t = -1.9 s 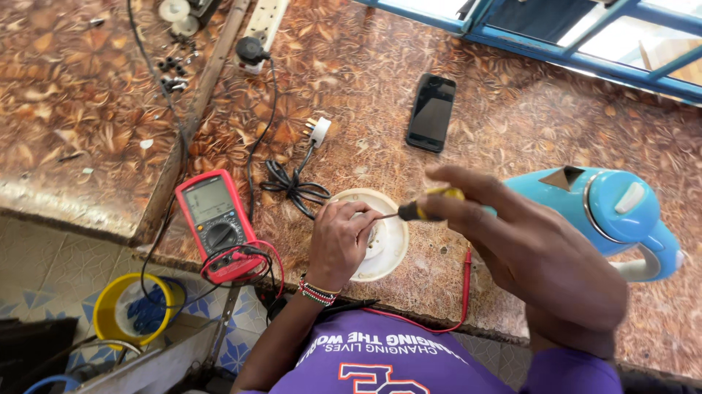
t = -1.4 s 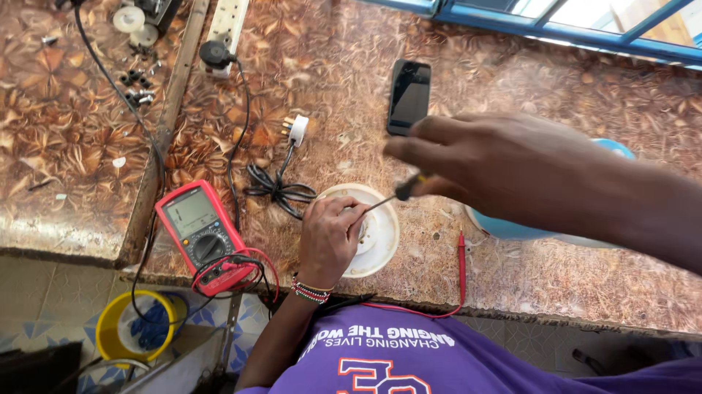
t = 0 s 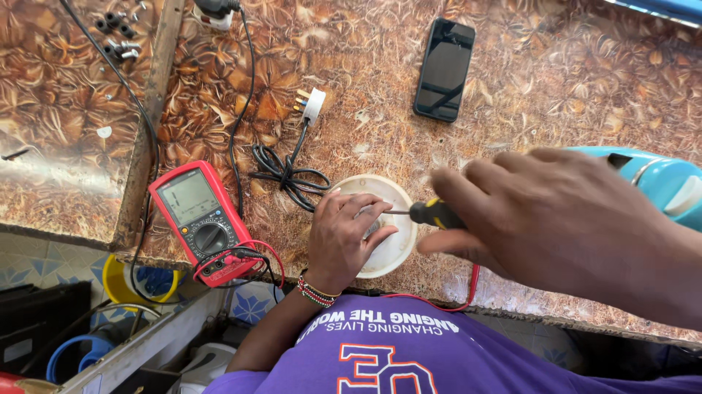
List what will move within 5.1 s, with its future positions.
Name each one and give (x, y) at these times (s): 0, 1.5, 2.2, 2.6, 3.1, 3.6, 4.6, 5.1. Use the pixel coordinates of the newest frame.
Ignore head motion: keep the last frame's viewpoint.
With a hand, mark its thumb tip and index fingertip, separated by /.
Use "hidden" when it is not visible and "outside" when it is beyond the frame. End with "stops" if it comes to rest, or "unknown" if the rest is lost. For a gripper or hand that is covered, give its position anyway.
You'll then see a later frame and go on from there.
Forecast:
black and yellow screwdriver: (428, 213) (436, 220) (503, 245) (421, 220) (420, 235) stops
black smartphone: (444, 69) (444, 69) (444, 69) (444, 69) (444, 69) (444, 63) (441, 175) (496, 220)
left hand: (397, 235)/(389, 211) (402, 242)/(393, 217) (361, 256)/(360, 245) (323, 268)/(322, 260) (318, 268)/(320, 261) (317, 274)/(318, 268) (325, 270)/(328, 263) (444, 221)/(443, 206)
right hand: (424, 255)/(470, 211) (433, 271)/(480, 214) (512, 289)/(534, 256) (425, 248)/(436, 221) (427, 156)/(438, 140) (414, 100)/(458, 67) (432, 217)/(451, 150) (514, 235)/(462, 195)

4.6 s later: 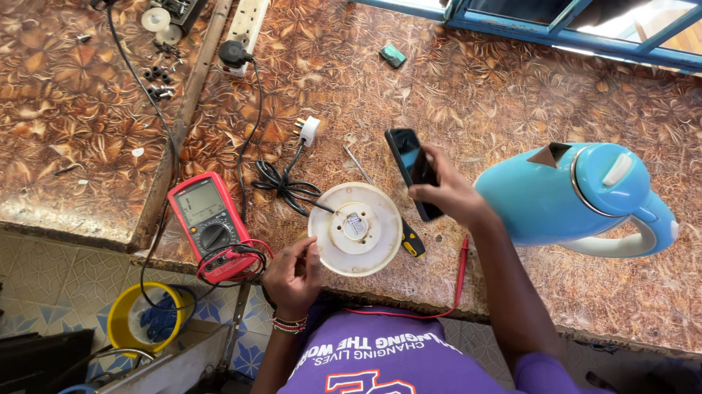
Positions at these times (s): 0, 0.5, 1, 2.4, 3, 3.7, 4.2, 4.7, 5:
black smartphone: (415, 173) (466, 205) (480, 207) (414, 214) (354, 249) (265, 301) (210, 376) (93, 323) (62, 331)
small green block: (392, 55) (392, 55) (406, 54) outside outside hidden hidden hidden hidden
left hand: (314, 250)/(316, 244) (412, 198)/(411, 188) (441, 68)/(397, 37) outside outside outside outside outside outside
right hand: (407, 205)/(422, 154) (474, 210)/(433, 188) (482, 211)/(450, 189) (427, 206)/(392, 199) unknown

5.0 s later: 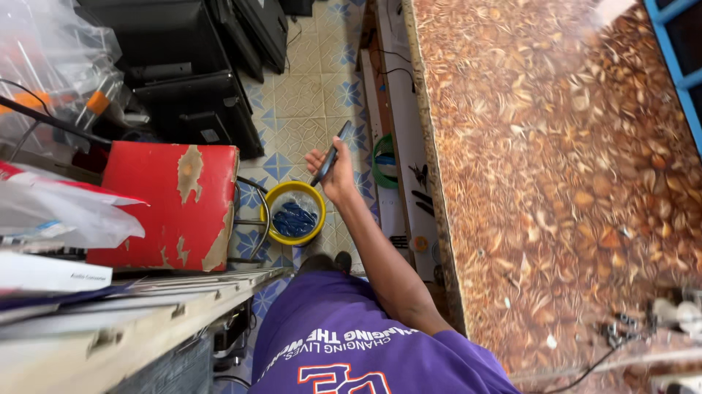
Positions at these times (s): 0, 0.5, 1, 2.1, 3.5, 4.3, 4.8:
black smartphone: (330, 154) (295, 175) (269, 140) (277, 103) (311, 74) (301, 42) (303, 41)
thin black charging cable: hidden hidden hidden hidden (324, 59) (321, 68) (316, 72)
left hand: (275, 308)/(257, 308) (266, 287)/(264, 288) (261, 151)/(271, 160) (278, 77)/(282, 93) (294, 53)/(317, 65) (293, 20)/(312, 26) (295, 17)/(319, 26)
right hand: (337, 139)/(327, 157) (279, 166)/(285, 181) (253, 143)/(259, 154) (408, 179)/(405, 181) (323, 65)/(315, 73) (320, 74)/(312, 82) (314, 78)/(307, 87)

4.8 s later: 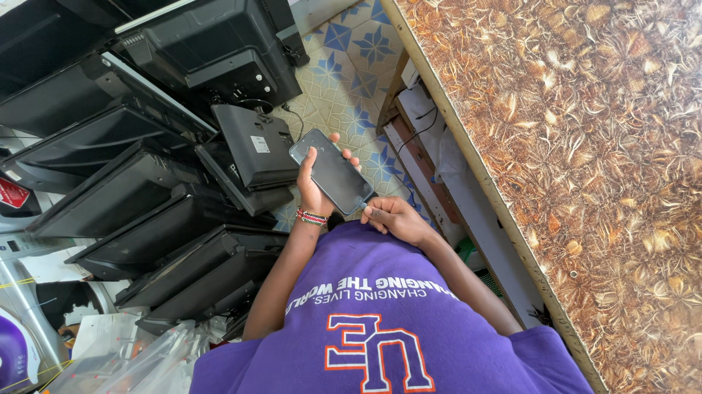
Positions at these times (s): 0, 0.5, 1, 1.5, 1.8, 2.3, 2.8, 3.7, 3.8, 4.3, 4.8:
black smartphone: (331, 172) (326, 166) (315, 162) (304, 169) (302, 174) (303, 174) (309, 170) (314, 156) (313, 154) (313, 155) (298, 159)
thin black charging cable: (364, 206) (360, 205) (354, 204) (345, 205) (342, 209) (343, 209) (348, 207) (347, 197) (345, 196) (343, 198) (335, 199)
left hand: (312, 154)/(337, 141) (285, 161)/(344, 139) (274, 161)/(331, 133) (264, 171)/(316, 139) (263, 173)/(315, 144) (261, 172)/(315, 141) (268, 169)/(321, 140) (270, 153)/(332, 125) (271, 150)/(333, 125) (270, 149)/(331, 127) (257, 157)/(316, 130)
right hand: (366, 214)/(365, 228) (365, 208)/(360, 217) (416, 100)/(421, 92) (397, 84)/(426, 66) (404, 102)/(425, 77) (410, 104)/(428, 74) (411, 96)/(427, 68) (403, 111)/(427, 83) (405, 116)/(426, 89) (406, 98)/(419, 85) (406, 81)/(405, 82)

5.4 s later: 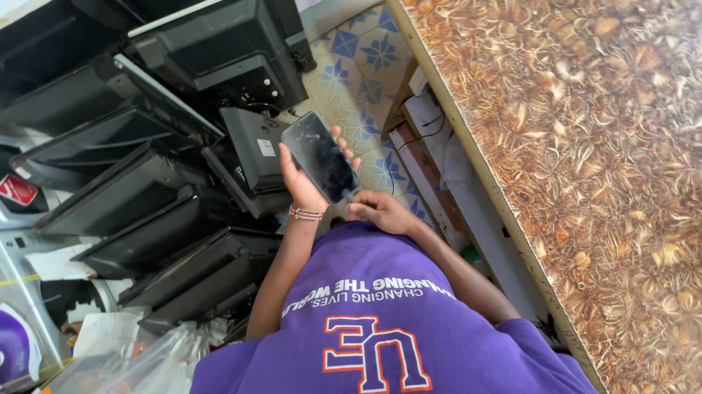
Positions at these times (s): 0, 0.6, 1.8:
black smartphone: (320, 158) (338, 161) (358, 177)
thin black charging cable: (349, 204) (362, 208) (373, 224)
left hand: (281, 152)/(337, 134) (298, 149)/(364, 139) (320, 162)/(376, 156)
right hand: (350, 209)/(346, 218) (359, 212)/(364, 229) (385, 209)/(373, 194)

